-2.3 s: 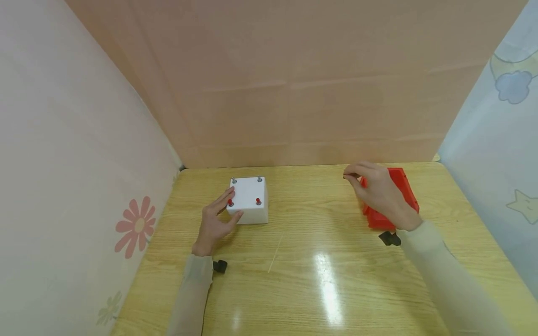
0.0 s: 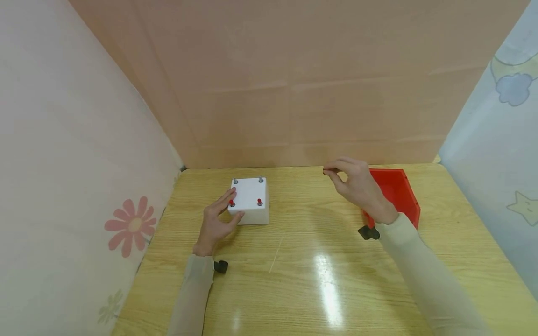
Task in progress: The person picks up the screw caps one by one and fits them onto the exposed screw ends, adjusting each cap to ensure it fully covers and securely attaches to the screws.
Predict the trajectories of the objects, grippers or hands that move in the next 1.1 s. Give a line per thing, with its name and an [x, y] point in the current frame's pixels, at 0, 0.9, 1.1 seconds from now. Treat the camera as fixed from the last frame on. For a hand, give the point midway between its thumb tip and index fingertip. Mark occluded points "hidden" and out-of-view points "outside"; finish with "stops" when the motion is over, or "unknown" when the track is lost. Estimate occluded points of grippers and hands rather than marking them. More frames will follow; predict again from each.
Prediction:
small red screw cap: [324, 172] [314, 168] [311, 168]
right hand: [330, 174] [318, 169] [315, 169]

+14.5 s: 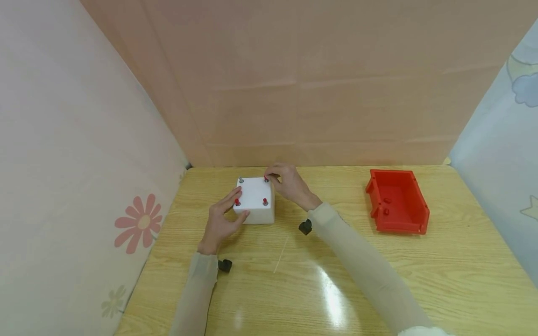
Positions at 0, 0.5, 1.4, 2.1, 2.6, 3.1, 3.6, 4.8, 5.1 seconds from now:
right hand: [268, 178] [269, 178] [269, 179] [277, 183] [288, 190] [299, 186] [310, 182] [331, 175] [335, 174]

